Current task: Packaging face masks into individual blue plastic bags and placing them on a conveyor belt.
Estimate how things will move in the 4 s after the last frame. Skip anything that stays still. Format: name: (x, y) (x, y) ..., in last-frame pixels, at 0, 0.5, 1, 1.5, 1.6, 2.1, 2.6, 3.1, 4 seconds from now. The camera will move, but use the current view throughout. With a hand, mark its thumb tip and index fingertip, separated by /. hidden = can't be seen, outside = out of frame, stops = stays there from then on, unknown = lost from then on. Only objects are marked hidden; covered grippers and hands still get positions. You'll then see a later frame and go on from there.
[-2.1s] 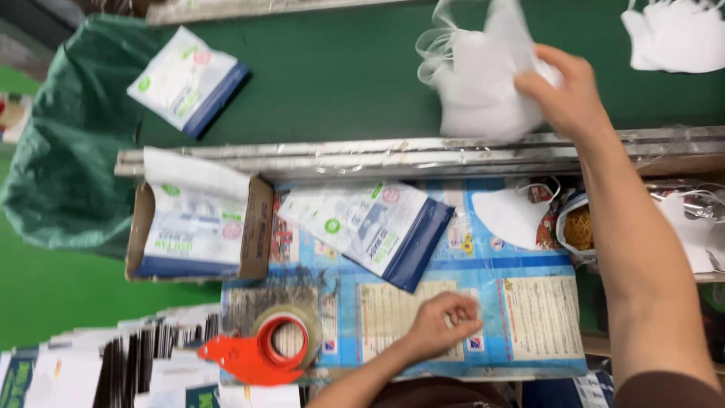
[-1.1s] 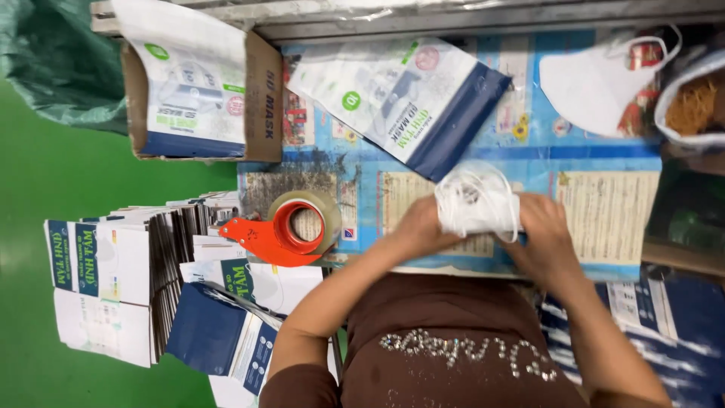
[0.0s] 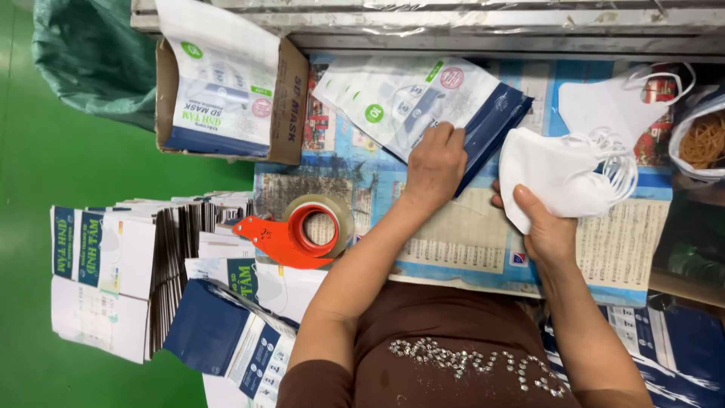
stack of white face masks: (557, 176) (532, 178) (552, 241) hidden hidden hidden hidden hidden hidden
white and blue mask bag: (439, 113) (451, 116) (491, 174) (529, 244) (520, 258) (500, 264) (508, 240) (463, 25) outside
left hand: (460, 147)/(461, 138) (459, 158)/(453, 154) (525, 238)/(519, 225) (548, 269)/(557, 203) (539, 259)/(545, 213) (544, 251)/(541, 236) (528, 203)/(517, 198) (358, 35)/(366, 29) (541, 210)/(539, 205)
right hand: (517, 186)/(521, 163) (490, 189)/(494, 166) (518, 214)/(530, 190) (541, 247)/(539, 246) (536, 262)/(538, 258) (534, 253)/(533, 236) (550, 262)/(555, 262) (640, 204)/(613, 228) outside

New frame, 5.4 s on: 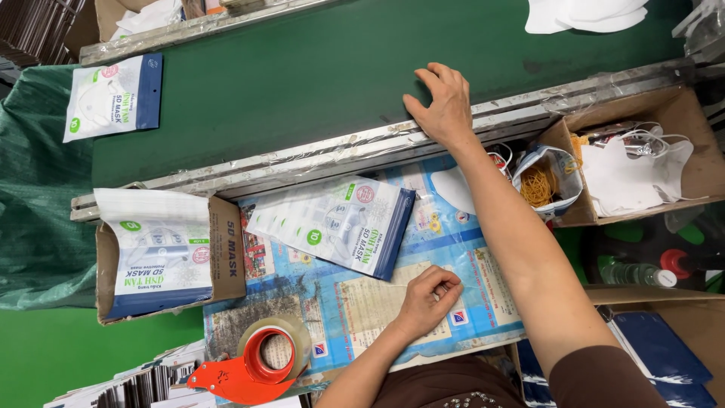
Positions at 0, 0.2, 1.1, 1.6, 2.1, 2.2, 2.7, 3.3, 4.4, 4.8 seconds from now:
stack of white face masks: (586, 14) (586, 14) (497, 19) (449, 52) (431, 282) (424, 298) (417, 299) (466, 372) (438, 253) (479, 266)
white and blue mask bag: (353, 224) (353, 224) (353, 224) (353, 224) (353, 224) (353, 224) (353, 224) (353, 224) (373, 227) (394, 253)
left hand: (459, 289)/(457, 284) (459, 289)/(457, 285) (459, 288)/(456, 286) (456, 289)/(453, 287) (416, 307)/(407, 280) (419, 318)/(406, 288) (429, 348)/(422, 310) (437, 356)/(447, 335) (386, 259)/(382, 253) (422, 296)/(414, 289)
right hand: (407, 99)/(419, 73) (407, 100)/(419, 72) (427, 68)/outside (469, 49)/(469, 34) (456, 315)/(449, 254) (443, 324)/(439, 259) (445, 330)/(441, 295) (456, 348)/(428, 305) (415, 273)/(411, 257) (441, 287)/(438, 268)

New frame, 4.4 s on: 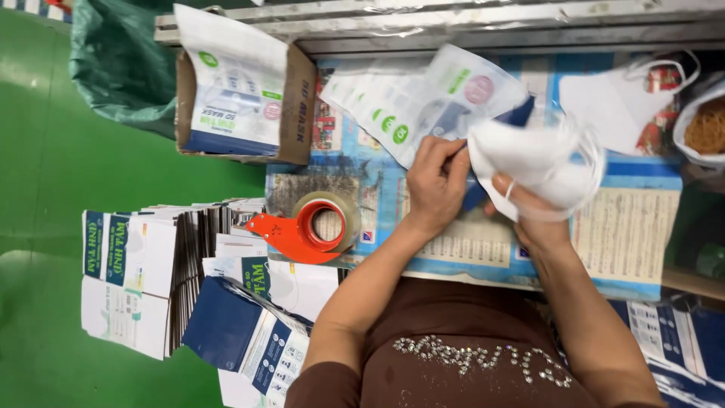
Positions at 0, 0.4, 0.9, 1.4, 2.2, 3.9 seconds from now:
stack of white face masks: (532, 162) (581, 189) hidden hidden hidden hidden
white and blue mask bag: (464, 111) (481, 148) (495, 195) (516, 249) (496, 247) hidden
left hand: (468, 153)/(466, 146) (501, 205)/(495, 195) (526, 247)/(519, 223) (527, 249)/(530, 223) (498, 227)/(502, 213) (524, 218)/(524, 212)
right hand: (495, 179)/(496, 159) (524, 201)/(529, 179) (523, 227)/(524, 200) (564, 244)/(567, 224) (539, 258)/(539, 257) unknown

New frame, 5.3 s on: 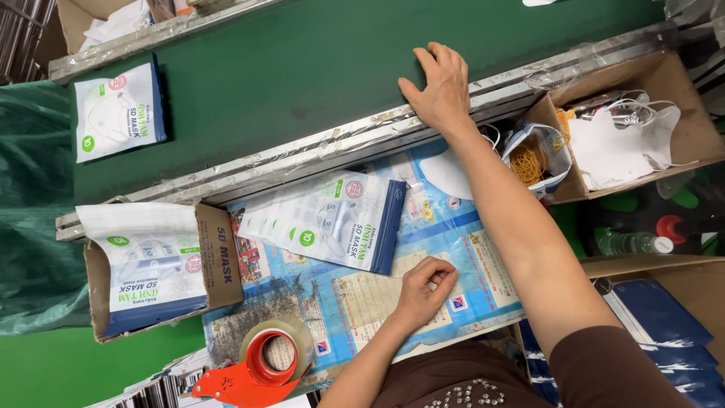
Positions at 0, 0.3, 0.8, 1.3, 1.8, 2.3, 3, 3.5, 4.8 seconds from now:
stack of white face masks: (542, 2) (542, 2) (542, 2) (542, 2) (476, 4) (414, 184) (439, 294) (413, 317) (419, 222)
left hand: (454, 275)/(451, 272) (452, 275)/(450, 272) (452, 276)/(449, 272) (450, 276)/(449, 273) (449, 278)/(447, 278) (409, 283)/(397, 249) (322, 345)/(370, 285) (411, 329)/(407, 304) (379, 253)/(376, 240)
right hand: (403, 83)/(418, 50) (403, 83)/(418, 50) (401, 85)/(415, 51) (393, 88)/(400, 49) (449, 30)/outside (445, 200)/(439, 177) (443, 322)/(434, 281) (431, 318)/(416, 288) (406, 254)/(406, 230)

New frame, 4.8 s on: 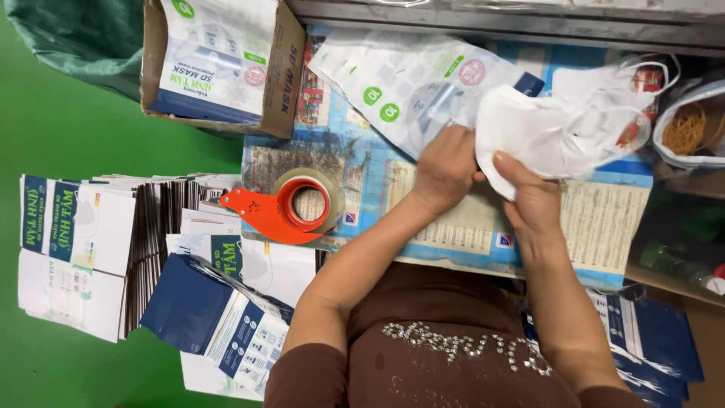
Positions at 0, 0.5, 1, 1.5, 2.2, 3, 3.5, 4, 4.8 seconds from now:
stack of white face masks: (546, 134) (568, 191) hidden hidden hidden hidden hidden hidden hidden
white and blue mask bag: (453, 102) (477, 145) (508, 204) (511, 246) (500, 222) outside outside stops
left hand: (472, 151)/(478, 135) (497, 194)/(492, 181) (528, 247)/(534, 218) (535, 245)/(542, 218) (522, 205)/(496, 207) outside (530, 206)/(528, 201) (526, 199)/(525, 193) (531, 188)/(530, 183)
right hand: (499, 165)/(511, 138) (513, 199)/(518, 185) (514, 214)/(516, 196) (553, 235)/(566, 209) (549, 249)/(552, 247) (697, 53)/(679, 68) outside outside outside

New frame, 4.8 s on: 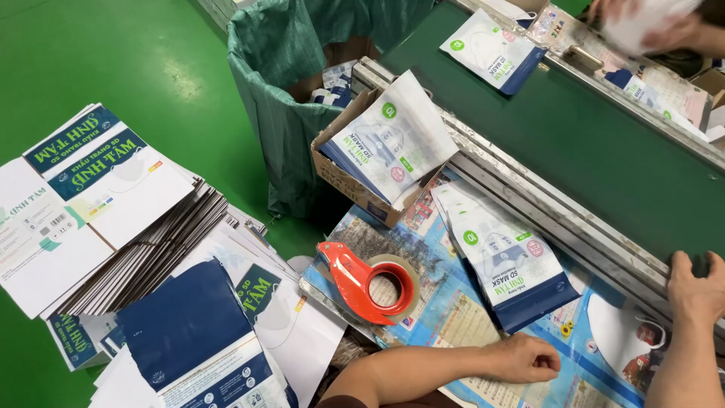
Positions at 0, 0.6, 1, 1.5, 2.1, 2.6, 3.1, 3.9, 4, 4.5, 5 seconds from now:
stack of white face masks: hidden hidden hidden hidden outside outside outside (548, 344) (526, 354) (518, 369) outside
left hand: (554, 377)/(549, 373) (554, 376)/(549, 371) (554, 375)/(550, 372) (553, 374)/(549, 371) (559, 375)/(552, 370) (552, 369)/(549, 364) (552, 368)/(547, 365) (526, 359)/(522, 337) (507, 376)/(510, 343) (481, 400)/(497, 369) (496, 407)/(527, 400)
right hand: (679, 257)/(710, 257) (682, 263)/(703, 261) (683, 263)/(703, 262) (685, 266)/(701, 263) (694, 264)/(711, 259) (658, 240)/(705, 225) (720, 236)/outside (543, 387)/(564, 336) (524, 394)/(546, 338) (515, 405)/(530, 373) outside/(503, 363)

